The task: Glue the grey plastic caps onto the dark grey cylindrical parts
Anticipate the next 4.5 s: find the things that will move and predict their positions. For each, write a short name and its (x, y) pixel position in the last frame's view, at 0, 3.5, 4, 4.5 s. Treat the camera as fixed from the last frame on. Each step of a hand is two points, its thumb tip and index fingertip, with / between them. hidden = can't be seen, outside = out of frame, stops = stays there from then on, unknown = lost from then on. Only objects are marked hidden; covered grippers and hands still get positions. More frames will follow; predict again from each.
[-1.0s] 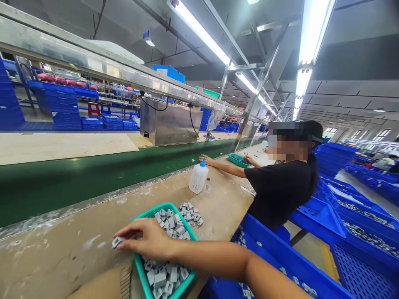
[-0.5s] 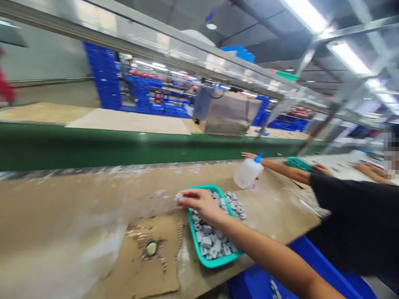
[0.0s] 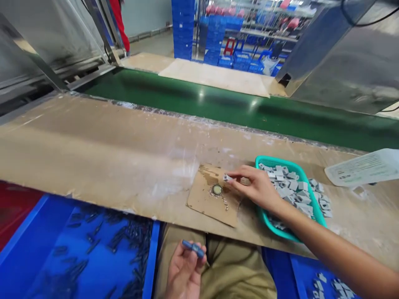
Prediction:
grey plastic cap: (228, 178) (309, 135) stops
grey plastic cap: hidden (290, 166) (227, 189) (210, 193)
dark grey cylindrical part: hidden hidden (174, 237) (201, 225)
right hand: (229, 181)/(225, 177) (280, 168)/(269, 164) (230, 190)/(227, 184) (220, 194)/(219, 188)

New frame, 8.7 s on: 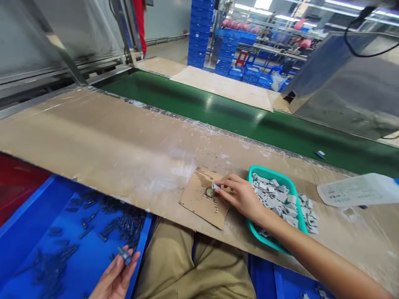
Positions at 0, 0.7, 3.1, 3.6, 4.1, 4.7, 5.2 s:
grey plastic cap: (216, 186) (215, 186) (321, 143) stops
dark grey cylindrical part: (125, 255) (193, 228) (318, 144) stops
grey plastic cap: hidden hidden hidden (267, 174) (223, 183) (214, 187) (225, 206)
dark grey cylindrical part: hidden hidden hidden hidden (130, 242) (184, 229) (215, 212)
left hand: (125, 264)/(126, 250) (185, 235)/(186, 232) unknown
right hand: (218, 190)/(214, 185) (217, 189)/(216, 185) (276, 176)/(276, 176) (265, 176)/(261, 171) (225, 187)/(221, 182) (215, 192)/(213, 188) (225, 217)/(222, 207)

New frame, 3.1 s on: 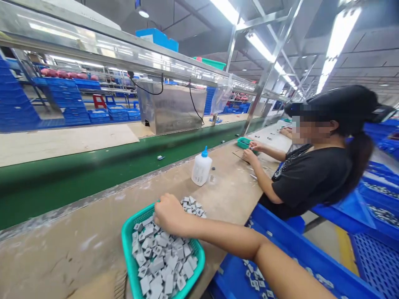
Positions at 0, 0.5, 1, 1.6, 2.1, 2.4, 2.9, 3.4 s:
grey plastic cap: hidden (137, 236) outside outside outside outside outside outside
right hand: (158, 217)/(159, 215) (135, 244)/(132, 238) outside outside unknown

